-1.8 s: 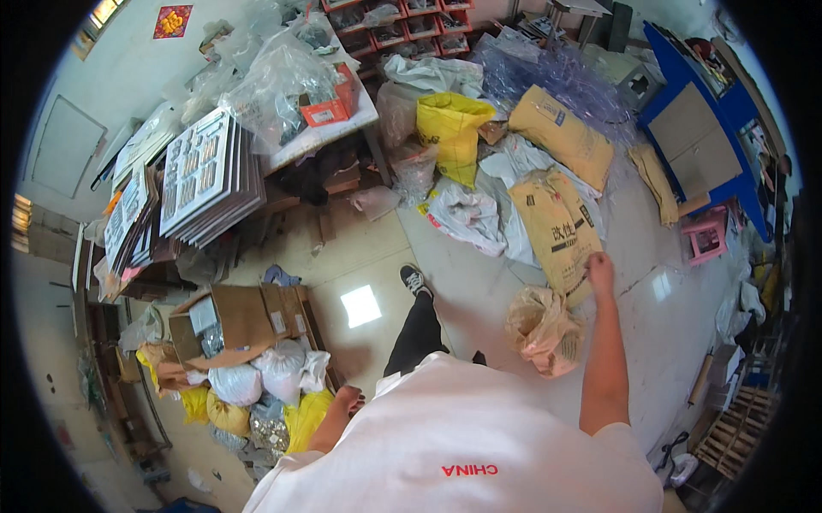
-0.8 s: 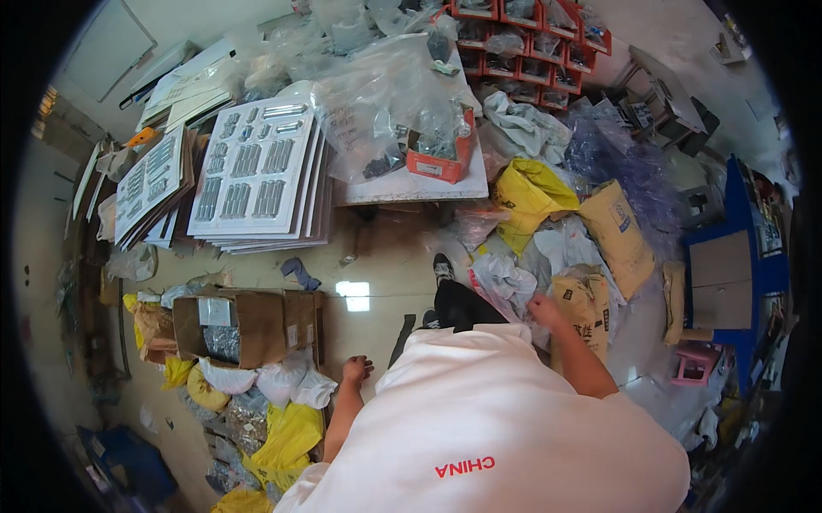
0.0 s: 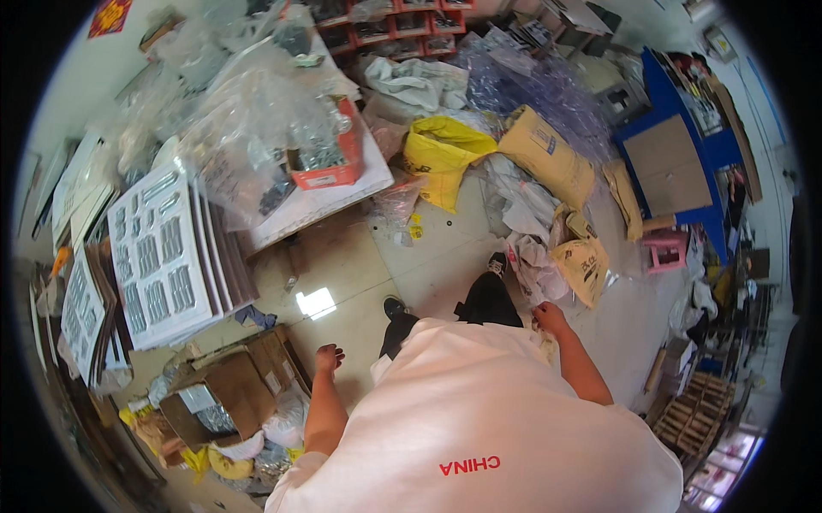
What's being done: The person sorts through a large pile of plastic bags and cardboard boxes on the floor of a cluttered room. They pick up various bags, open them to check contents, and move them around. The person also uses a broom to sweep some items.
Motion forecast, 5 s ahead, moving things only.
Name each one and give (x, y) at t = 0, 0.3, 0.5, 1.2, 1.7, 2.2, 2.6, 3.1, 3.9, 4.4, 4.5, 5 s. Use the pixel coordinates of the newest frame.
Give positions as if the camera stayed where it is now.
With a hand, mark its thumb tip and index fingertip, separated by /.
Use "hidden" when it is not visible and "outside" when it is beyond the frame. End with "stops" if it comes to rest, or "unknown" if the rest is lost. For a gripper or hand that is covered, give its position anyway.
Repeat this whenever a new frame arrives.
white woven sack with green print: (417, 83) (417, 83) (417, 83) (417, 83) (417, 83) (417, 83) (417, 83) (417, 83) (417, 83) (435, 113) (455, 121) (562, 175)
white sack with blue print: (469, 123) (469, 123) (469, 123) (469, 123) (469, 123) (469, 123) (469, 123) (469, 123) (469, 123) (475, 148) (497, 163) (615, 252)
left hand: (333, 346)/(336, 344) (338, 327)/(342, 326) (354, 305)/(357, 305) (453, 250)/(451, 255) (463, 182)/(462, 188) (456, 164)/(455, 170) (455, 193)/(452, 198) (459, 156)/(459, 162) (447, 106)/(426, 101) (456, 135)/(448, 139) (478, 142)/(471, 148) (593, 218)/(590, 223)
right hand: (532, 308)/(534, 313) (539, 311)/(539, 317) (543, 307)/(542, 313) (596, 219)/(595, 223) (588, 160)/(589, 165) (587, 145)/(588, 149) (593, 126)/(596, 132) (609, 162)/(612, 168) (473, 126)/(468, 108) (481, 151)/(478, 146) (499, 165)/(496, 159) (626, 237)/(627, 238)

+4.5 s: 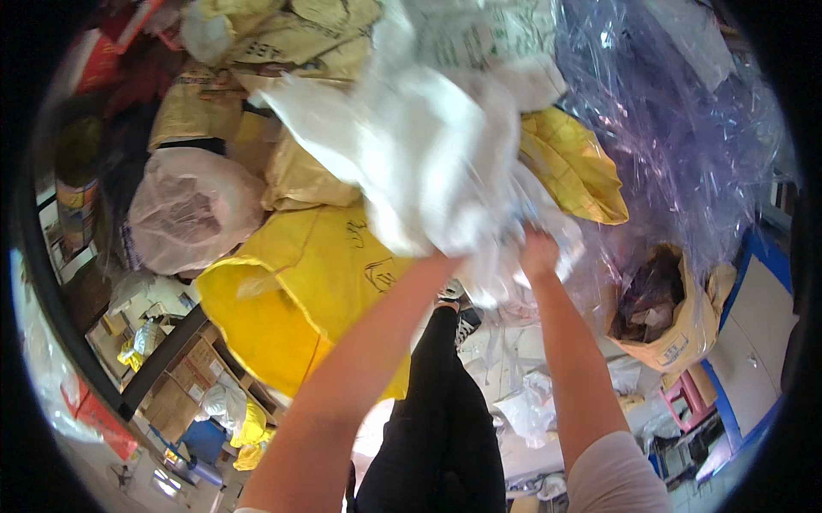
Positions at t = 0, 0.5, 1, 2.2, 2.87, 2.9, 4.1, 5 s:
white woven sack with green print: (430, 141) (604, 364) (612, 306) hidden hidden hidden hidden hidden
white sack with blue print: (520, 244) (582, 458) (503, 367) hidden hidden hidden hidden hidden
flat white woven sack: hidden (425, 53) (425, 53) (425, 53) (499, 133) (520, 164) (601, 251) (601, 251)
brown paper sacks marked ABS: (302, 38) (302, 38) (302, 38) (302, 38) (302, 38) (302, 38) (456, 72) hidden
left hand: (469, 226)/(454, 220) (540, 489)/(546, 472) (485, 356)/(471, 344) (468, 350)/(463, 327) (457, 344)/(448, 330) (459, 346)/(449, 333) (437, 354)/(425, 343) (451, 375)/(446, 373)
right hand: (524, 245)/(527, 225) (601, 468)/(606, 464) (470, 198)/(484, 148) (436, 166)/(423, 130) (543, 220)/(540, 197) (561, 255)/(561, 235) (559, 191)/(571, 186) (444, 162)/(441, 145)

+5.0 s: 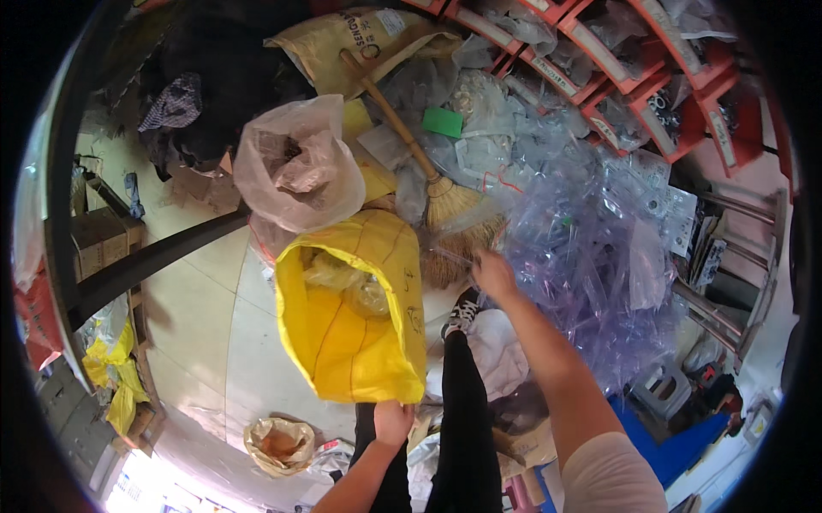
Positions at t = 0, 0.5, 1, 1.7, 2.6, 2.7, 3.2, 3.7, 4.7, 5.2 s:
straw broom: (439, 189) (437, 219) (596, 300) (611, 342) (682, 294) (707, 280) (633, 306) (583, 394) (607, 315) (598, 399)
heap of purple-tinted plastic strips: (591, 276) (591, 276) (591, 276) (591, 276) (591, 276) (591, 276) (591, 276) (627, 345) (680, 341) (619, 360)
left hand: (411, 400)/(406, 398) (440, 388)/(438, 374) (460, 391)/(461, 378) (563, 374)/(551, 336) (698, 440)/(710, 422) (714, 448)/(725, 430) (641, 426)/(643, 420) (587, 475)/(590, 469) (642, 436)/(648, 423) (602, 484)/(609, 476)
right hand: (475, 266)/(478, 253) (443, 237)/(452, 208) (580, 308)/(601, 301) (595, 357)/(613, 337) (642, 313)/(642, 322) (663, 307)/(663, 312) (606, 333)/(607, 342) (565, 414)/(566, 420) (590, 343)/(592, 353) (583, 423)/(583, 428)

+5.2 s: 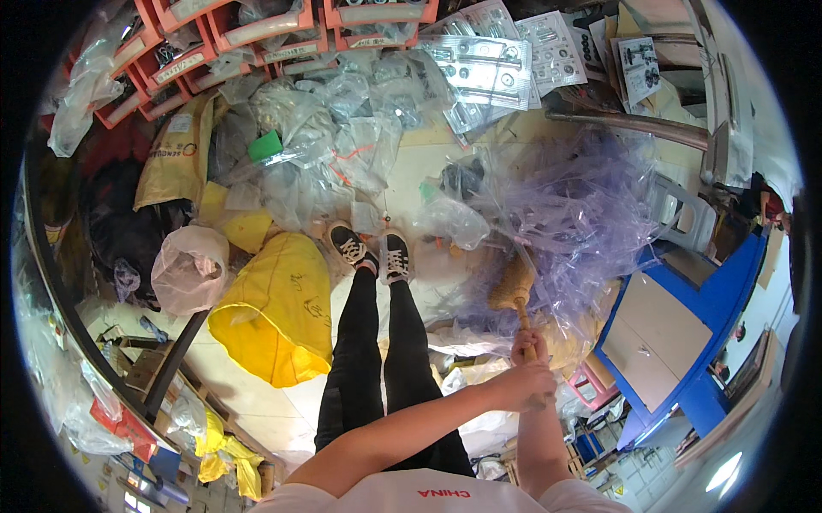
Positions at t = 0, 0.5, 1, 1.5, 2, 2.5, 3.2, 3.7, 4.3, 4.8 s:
straw broom: (520, 303) (490, 339) (614, 247) (669, 233) (631, 245) (598, 316) (540, 364) (533, 319) (499, 294) (499, 294)
heap of purple-tinted plastic strips: (572, 231) (568, 231) (568, 231) (568, 231) (568, 242) (560, 266) (526, 332) (507, 331) stops
translucent bag with handwriting and dark parts: (460, 186) (460, 186) (460, 186) (460, 186) (460, 186) (460, 186) (460, 186) (460, 186) (463, 185) (430, 212)
left hand: (542, 405)/(547, 394) (441, 350)/(445, 329) (484, 375)/(491, 348) (618, 355)/(637, 342) (605, 280)/(605, 264) (555, 339)/(557, 320) (478, 386)/(477, 375) (474, 341)/(474, 327) (400, 293)/(400, 290) (420, 206)/(411, 200)
right hand: (529, 327)/(530, 333) (505, 399)/(504, 401) (559, 338)/(555, 343) (616, 226)/(612, 236) (595, 210)/(595, 209) (563, 284)/(559, 283) (485, 364)/(482, 366) (479, 336)/(477, 340) (471, 225)/(473, 231) (434, 255)/(435, 252)

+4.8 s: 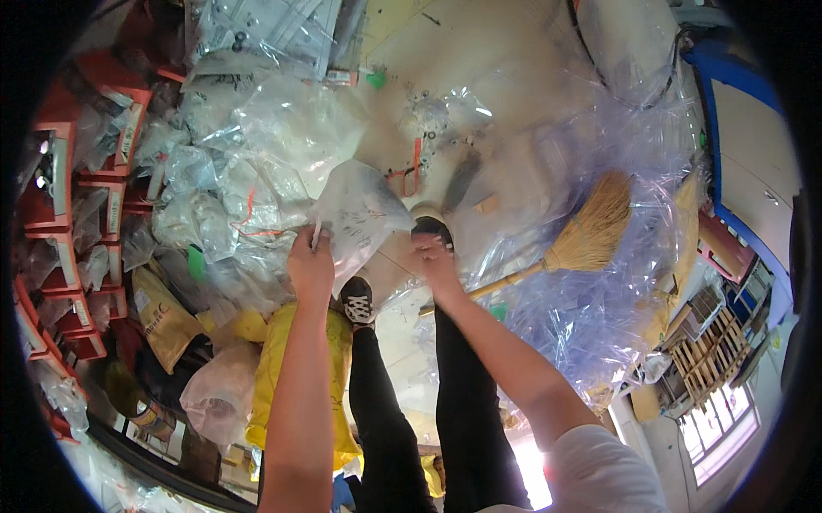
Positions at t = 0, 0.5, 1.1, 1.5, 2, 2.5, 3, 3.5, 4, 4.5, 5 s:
translucent bag with handwriting and dark parts: (360, 218) (314, 236) (307, 237) stops
translucent bag of black screws: (501, 186) (501, 186) (501, 186) (494, 186) (471, 208) (462, 231) (228, 439) hidden hidden (191, 438) (270, 281)
left hand: (325, 234)/(316, 229) (277, 273)/(276, 272) (345, 317)/(337, 303) (370, 310)/(369, 299) (473, 249)/(455, 235) (424, 215)/(416, 222) (183, 267)/(212, 279) unknown
right hand: (413, 263)/(417, 253) (479, 245)/(479, 250) (506, 218)/(527, 214) (509, 223)/(513, 218) (479, 202)/(485, 203) (507, 225)/(511, 222) (486, 213)/(497, 192) unknown

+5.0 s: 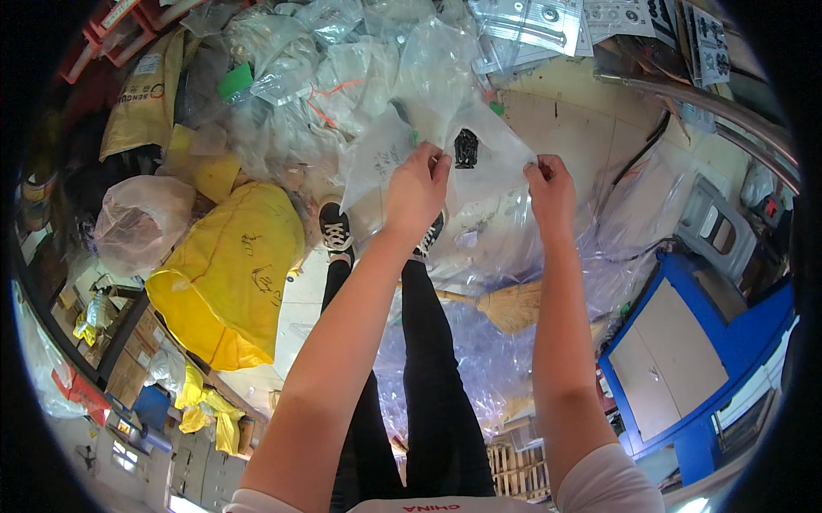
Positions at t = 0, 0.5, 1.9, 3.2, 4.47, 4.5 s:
translucent bag of black screws: (483, 167) (484, 146) (476, 148) stops
clear bag of small metal parts: (295, 147) (295, 147) (295, 147) (295, 147) (267, 120) (270, 120)
left hand: (442, 163)/(433, 158) (382, 180)/(355, 174) (322, 237)/(329, 233) (392, 383)/(378, 382) (267, 140)/(258, 145) (268, 134)/(263, 140)
right hand: (528, 167)/(533, 166) (529, 177)/(532, 178) (350, 165)/(346, 147) (267, 164)/(252, 164) (302, 158)/(294, 125) (304, 152)/(297, 122)

